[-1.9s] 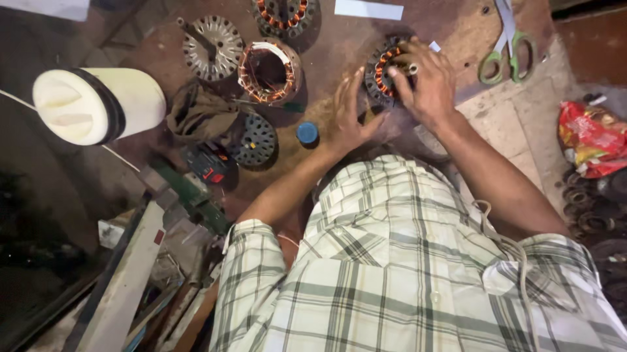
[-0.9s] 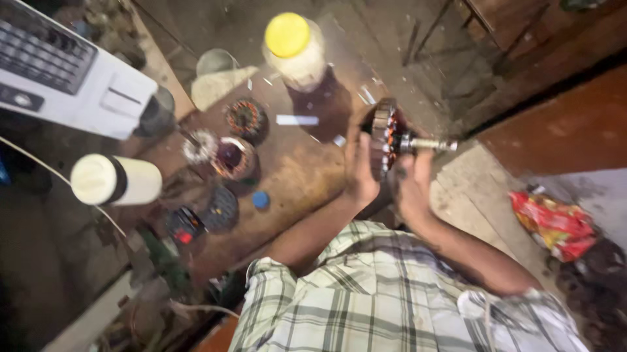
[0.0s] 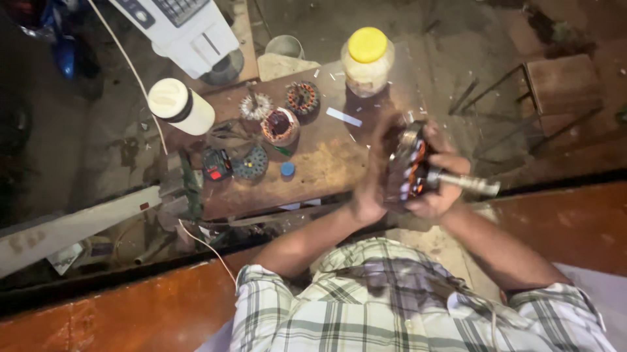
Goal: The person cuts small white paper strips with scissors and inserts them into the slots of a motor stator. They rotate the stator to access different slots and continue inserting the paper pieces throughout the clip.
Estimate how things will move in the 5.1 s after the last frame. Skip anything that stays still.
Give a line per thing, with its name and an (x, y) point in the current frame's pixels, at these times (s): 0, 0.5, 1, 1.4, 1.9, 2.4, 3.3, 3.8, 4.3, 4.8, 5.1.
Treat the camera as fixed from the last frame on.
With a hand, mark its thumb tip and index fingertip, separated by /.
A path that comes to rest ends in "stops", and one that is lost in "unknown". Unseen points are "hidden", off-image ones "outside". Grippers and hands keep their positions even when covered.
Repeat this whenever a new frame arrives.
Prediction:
copper-wound stator with shaft: (409, 166) (386, 158) (381, 174) (387, 189) (411, 228) (423, 231) (359, 186) (364, 175) (362, 181) (366, 185) (367, 190)
left hand: (391, 165)/(393, 124) (381, 164)/(369, 132) (367, 170)/(357, 149) (369, 182)/(366, 171) (405, 229)/(416, 213) (415, 231)/(429, 214) (343, 211)/(347, 207) (331, 196)/(324, 190) (338, 190)/(332, 190) (343, 190)/(328, 180) (340, 188)/(331, 180)
right hand: (411, 203)/(436, 155) (401, 162)/(391, 147) (408, 153)/(374, 147) (410, 169)/(376, 180) (425, 194)/(382, 206) (427, 200)/(390, 214) (389, 164)/(348, 170) (401, 164)/(358, 159) (400, 170)/(355, 164) (404, 172)/(358, 169) (401, 175)/(361, 170)

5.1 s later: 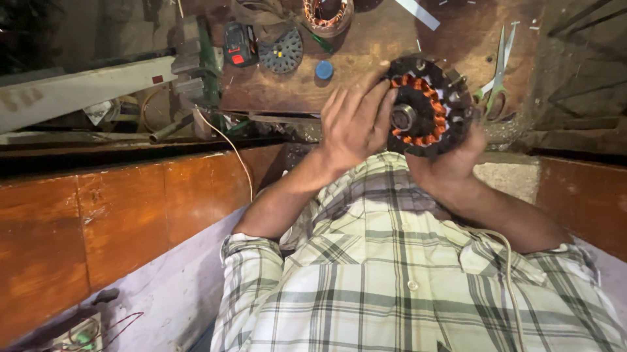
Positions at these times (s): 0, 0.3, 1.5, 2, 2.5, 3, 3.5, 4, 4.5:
copper-wound stator with shaft: (425, 107) (419, 110) (443, 103) (435, 98) (433, 91) (431, 91) (421, 117) (404, 117) (417, 127)
left hand: (392, 92)/(386, 77) (375, 102)/(376, 82) (433, 149)/(426, 126) (422, 137)/(417, 122) (418, 132)/(422, 121) (430, 130)/(426, 120) (379, 177)/(402, 66) (377, 158)/(406, 85) (406, 133)/(415, 94)
right hand: (479, 102)/(428, 78) (468, 111)/(435, 99) (499, 100)/(440, 82) (495, 96)/(429, 80) (494, 103)/(433, 81) (494, 109)/(436, 80) (486, 72)/(410, 81) (464, 87)/(406, 96) (438, 139)/(449, 112)

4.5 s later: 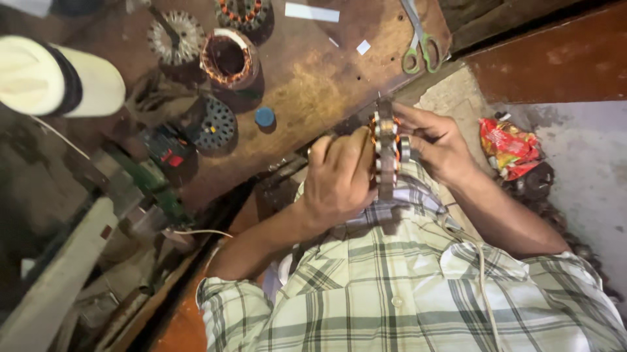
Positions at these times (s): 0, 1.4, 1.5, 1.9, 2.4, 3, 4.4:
copper-wound stator with shaft: (385, 151) (384, 119) (384, 121) (342, 139) (281, 88) (288, 89) (246, 85)
left hand: (385, 174)/(369, 136) (321, 132)/(355, 105) (314, 127)/(358, 101) (267, 131)/(332, 104) (286, 109)/(279, 84) (297, 93)/(277, 87) (457, 106)/(484, 74)
right hand: (407, 141)/(397, 107) (453, 137)/(440, 126) (456, 131)/(442, 123) (452, 111)/(440, 104) (386, 84)/(380, 78) (345, 48)/(344, 37) outside

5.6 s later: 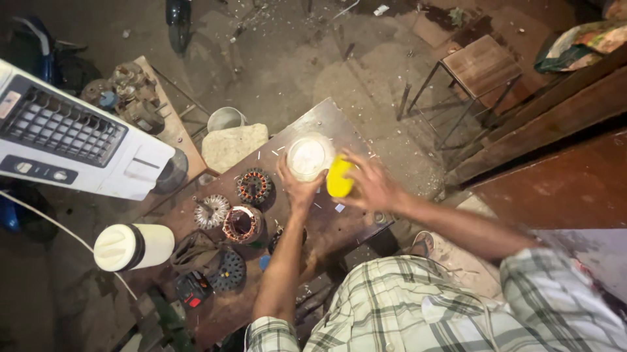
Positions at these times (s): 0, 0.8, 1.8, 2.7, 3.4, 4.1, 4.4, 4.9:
yellow jar lid: (340, 177) (345, 201) (345, 201) (339, 201) (332, 197) stops
clear plastic jar: (308, 161) (316, 161) (310, 162) (282, 170) stops
green-handled scissors: (354, 194) (354, 194) (354, 194) (354, 194) (354, 194) (347, 188) (355, 184) (329, 220)
bunch of white paper pieces: hidden hidden (330, 151) (327, 208) (326, 200) (329, 194) stops
left hand: (323, 172)/(284, 151) (342, 184)/(319, 153) (339, 174)/(304, 148) (268, 225)/(259, 219) (340, 208)/(336, 203) (329, 204)/(328, 198) (331, 213)/(330, 205) (333, 212)/(331, 205)
right hand: (339, 202)/(343, 173) (321, 167)/(316, 159) (344, 147)/(334, 134) (357, 192)/(348, 185) (351, 183)/(349, 178) (372, 202)/(372, 174) (377, 193)/(374, 171) (358, 254)/(346, 211)

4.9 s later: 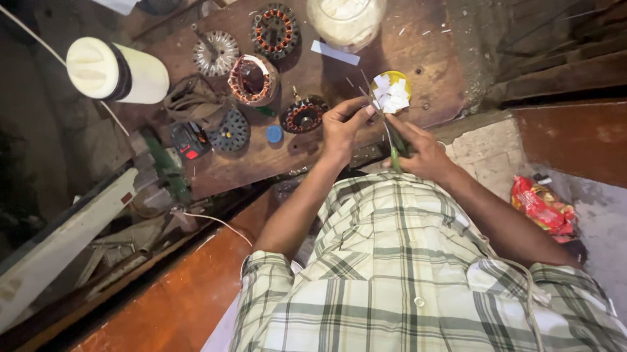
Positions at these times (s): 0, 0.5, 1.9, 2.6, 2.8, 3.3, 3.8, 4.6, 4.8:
copper-wound stator with shaft: (304, 113) (304, 113) (332, 106) (345, 105) (342, 104) (334, 88) (337, 92) (321, 129) (288, 130)
green-handled scissors: (385, 127) (390, 125) (438, 88) stops
small white paper strip: (375, 105) (377, 108) (352, 102) (340, 91) (337, 93) (340, 100) (355, 105) (391, 100) (387, 104)
left hand: (369, 109)/(369, 100) (372, 113)/(373, 106) (314, 99)/(313, 89) (333, 103)/(338, 90) (333, 103)/(338, 91) (339, 106)/(334, 97) (341, 111)/(331, 88) (328, 129)/(321, 113) (297, 132)/(286, 113)
right hand: (384, 166)/(387, 114) (393, 163)/(396, 116) (356, 110)/(358, 103) (342, 93)/(346, 91) (340, 97)/(343, 94) (353, 100)/(350, 101) (360, 111)/(355, 96) (392, 100)/(391, 93) (389, 104)/(388, 97)

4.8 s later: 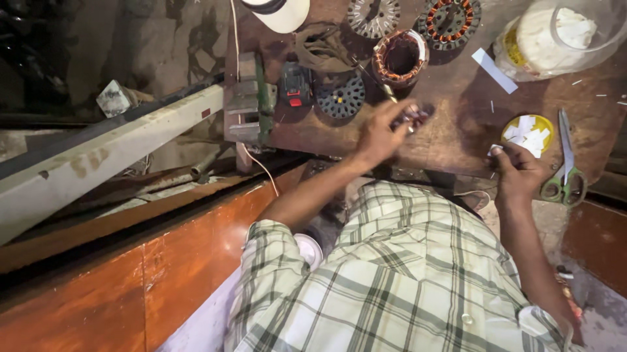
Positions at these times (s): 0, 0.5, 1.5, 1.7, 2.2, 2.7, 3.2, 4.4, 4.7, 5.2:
copper-wound stator with shaft: (412, 118) (414, 34) (434, 40) stops
copper-wound stator with shaft: (450, 20) (450, 20) (464, 17) (456, 19) (442, 74) (432, 132) (455, 131) stops
green-handled scissors: (567, 164) (567, 164) (567, 164) (567, 164) (567, 164) (567, 164) (567, 164) (493, 152) (484, 148) (485, 144)
small white paper strip: (495, 150) (479, 153) (528, 156) (522, 161) hidden hidden hidden hidden hidden hidden
small white paper strip: hidden hidden hidden hidden hidden hidden (485, 126) (477, 115) (468, 124) (465, 122)
left hand: (408, 124)/(414, 102) (421, 67)/(434, 39) (468, 7)/outside (456, 2)/outside (431, 23)/(435, 39) (428, 98)/(429, 111) (482, 127)/(488, 118) (468, 119)/(471, 112) (462, 123)/(465, 115) (461, 125)/(463, 118)
right hand: (497, 150)/(500, 144) (479, 154)/(482, 147) (525, 159)/(535, 152) (522, 162)/(529, 156) (524, 152)/(531, 145) (502, 130)/(508, 127) (499, 142)/(510, 125) (454, 187)/(485, 146) (446, 179)/(484, 133) (448, 175)/(482, 132)

